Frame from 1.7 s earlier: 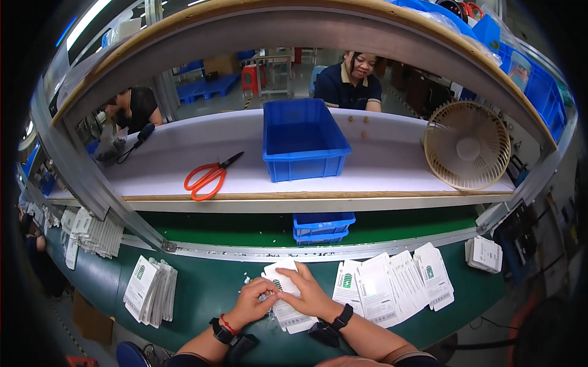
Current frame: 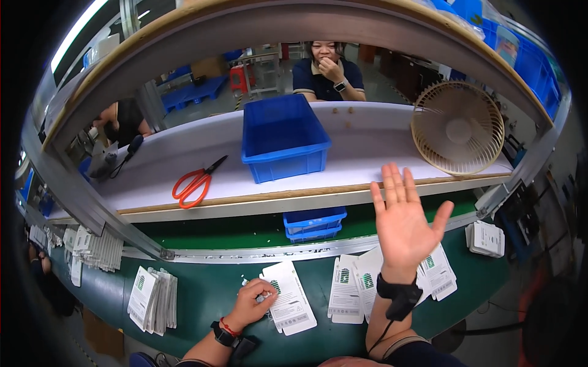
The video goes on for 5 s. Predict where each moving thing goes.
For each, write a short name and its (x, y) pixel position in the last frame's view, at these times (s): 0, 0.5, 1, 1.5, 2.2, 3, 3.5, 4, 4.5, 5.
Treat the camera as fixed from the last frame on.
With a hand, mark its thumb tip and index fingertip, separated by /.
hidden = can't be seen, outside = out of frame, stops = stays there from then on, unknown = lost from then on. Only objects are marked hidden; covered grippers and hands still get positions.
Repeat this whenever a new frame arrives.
white flat printed carton: (288, 297) (288, 297) (288, 297) (288, 297) (288, 297) (288, 297) (288, 297) (301, 287) (305, 283) (305, 290)
left hand: (275, 297)/(274, 294) (275, 296)/(274, 293) (276, 296)/(275, 293) (276, 296)/(274, 293) (277, 297)/(277, 293) (279, 296)/(277, 293) (285, 290)/(282, 286) (289, 285)/(288, 281) (283, 283)/(282, 279) (283, 283)/(282, 281)
right hand: (453, 202)/(406, 166) (413, 190)/(392, 182) (411, 191)/(392, 183) (410, 190)/(392, 183) (409, 189)/(394, 184) (429, 202)/(421, 211) (289, 293)/(290, 285) (301, 276)/(307, 257) (313, 272)/(303, 267) (307, 280)/(296, 275)

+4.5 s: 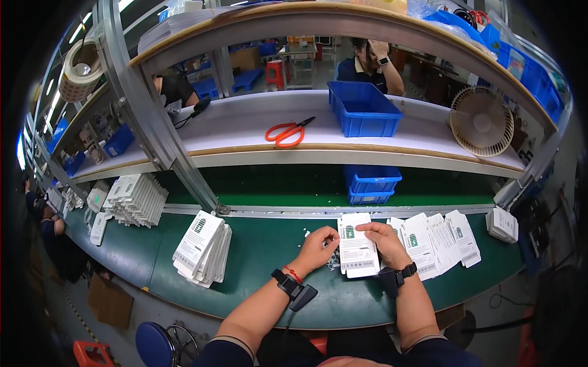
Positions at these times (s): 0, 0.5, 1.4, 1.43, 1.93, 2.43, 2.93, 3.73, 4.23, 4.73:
white flat printed carton: (357, 245) (358, 250) (347, 258) stops
right hand: (365, 234)/(356, 230) (361, 240)/(351, 236) (342, 245)/(340, 244) stops

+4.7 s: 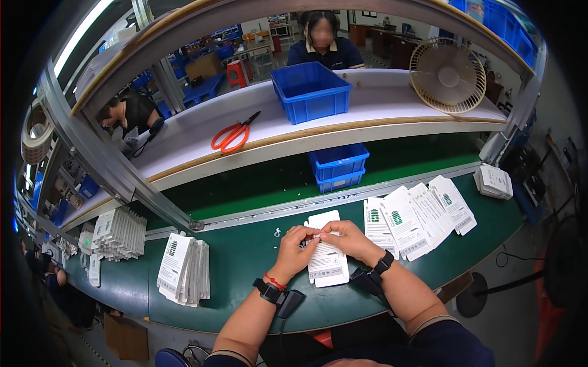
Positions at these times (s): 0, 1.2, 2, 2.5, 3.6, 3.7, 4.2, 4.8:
right hand: (320, 238)/(321, 240) (322, 236)/(322, 236) (322, 237)/(323, 238) (323, 235)/(323, 237) (331, 234)/(331, 234) (334, 231)/(335, 233) (331, 228)/(333, 231) (329, 235)/(330, 236)

